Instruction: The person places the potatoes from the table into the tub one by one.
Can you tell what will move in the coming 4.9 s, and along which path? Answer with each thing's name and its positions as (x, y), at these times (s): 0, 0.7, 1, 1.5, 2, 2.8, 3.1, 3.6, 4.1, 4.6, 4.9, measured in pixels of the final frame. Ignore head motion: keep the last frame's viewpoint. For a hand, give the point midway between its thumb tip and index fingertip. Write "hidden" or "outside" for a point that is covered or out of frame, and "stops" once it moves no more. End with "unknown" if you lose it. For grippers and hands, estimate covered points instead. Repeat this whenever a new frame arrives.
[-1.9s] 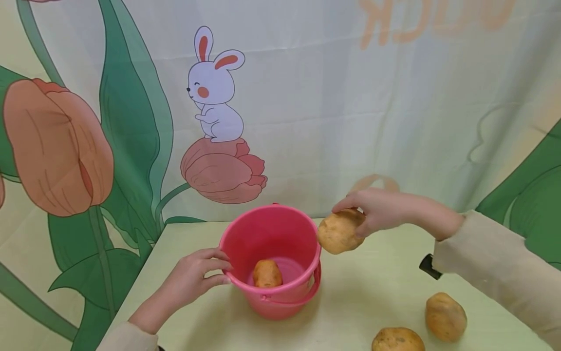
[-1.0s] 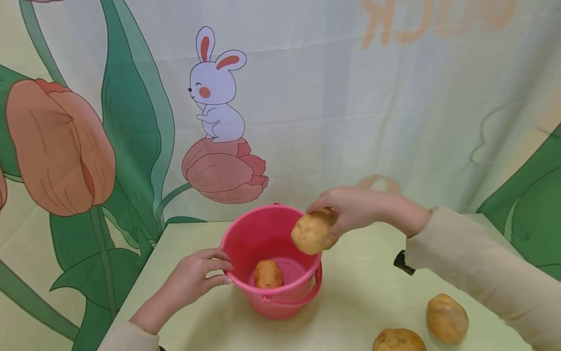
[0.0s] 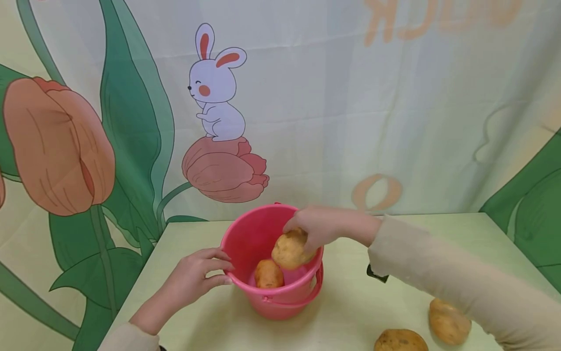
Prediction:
yellow potato: (292, 250) (283, 264) (279, 270) (277, 274) (282, 282) stops
right hand: (293, 242) (285, 255) (282, 261) (282, 266) (282, 266) (285, 264) (287, 261) (296, 254) (308, 251) (326, 256) (338, 265)

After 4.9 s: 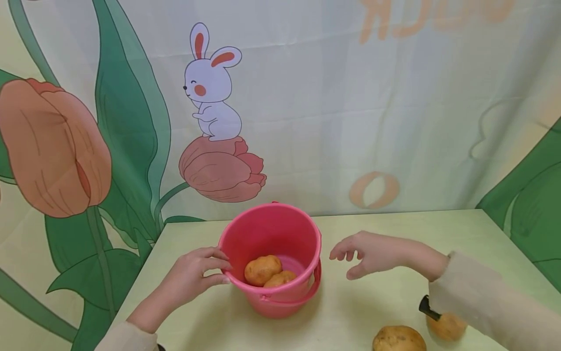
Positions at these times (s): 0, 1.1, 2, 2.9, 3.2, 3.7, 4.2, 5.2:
large speckled yellow potato: (399, 341) (399, 341) (399, 341) (399, 341) (399, 341) (398, 343) (395, 341) (385, 325)
right hand: (335, 262) (354, 291) (368, 308) (387, 315) (390, 316) (392, 320) (389, 321) (380, 303)

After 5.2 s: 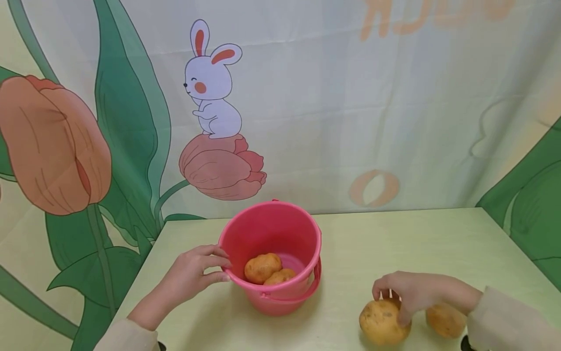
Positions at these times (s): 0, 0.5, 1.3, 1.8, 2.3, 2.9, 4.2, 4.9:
large speckled yellow potato: (385, 323) (377, 302) (370, 278) (365, 267) (361, 257) (355, 249) (326, 232) (305, 235)
right hand: (380, 302) (375, 286) (369, 263) (364, 253) (361, 243) (354, 236) (326, 221) (306, 224)

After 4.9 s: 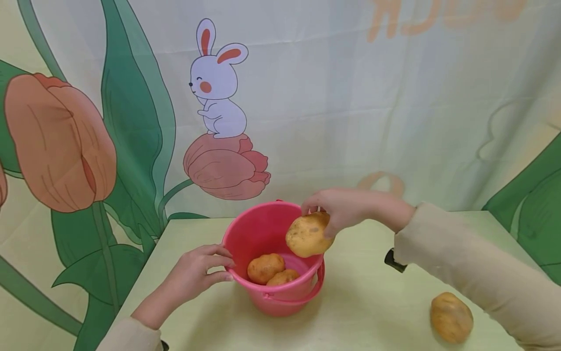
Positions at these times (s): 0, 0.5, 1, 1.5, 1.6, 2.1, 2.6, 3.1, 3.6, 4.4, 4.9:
large speckled yellow potato: (310, 236) (301, 239) (297, 247) (295, 254) (295, 255) (294, 260) stops
right hand: (311, 225) (303, 229) (297, 237) (296, 245) (296, 245) (295, 250) (295, 252) (297, 252) (297, 253) (304, 243) (314, 237)

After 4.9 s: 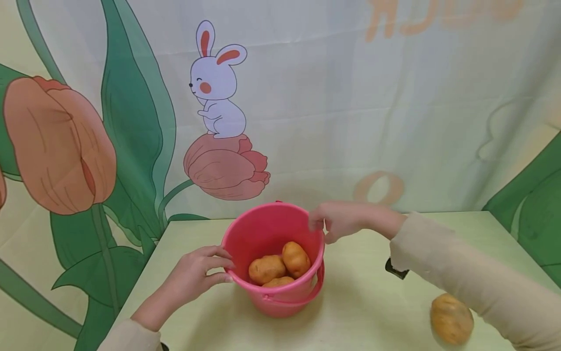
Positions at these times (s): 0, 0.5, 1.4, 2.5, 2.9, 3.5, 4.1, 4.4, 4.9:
brownish potato with a pale patch: (451, 319) (451, 319) (451, 319) (451, 319) (451, 319) (451, 319) (451, 319) (451, 319) (456, 307)
right hand: (315, 234) (331, 235) (354, 245) (377, 258) (388, 265) (398, 271) (411, 277) (417, 277) (429, 280)

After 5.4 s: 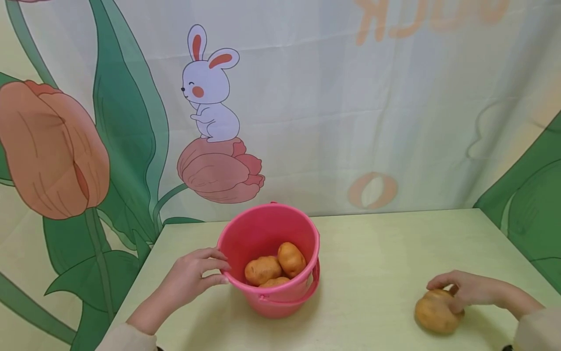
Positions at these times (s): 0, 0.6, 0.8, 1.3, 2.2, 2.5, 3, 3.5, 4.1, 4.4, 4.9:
brownish potato with a pale patch: (439, 312) (438, 313) (436, 313) (436, 314) (429, 300) (425, 291) (416, 278) (401, 266) (383, 253) (376, 246) (364, 236)
right hand: (428, 290) (426, 290) (424, 291) (423, 292) (418, 279) (415, 273) (407, 261) (393, 250) (377, 238) (371, 233) (358, 222)

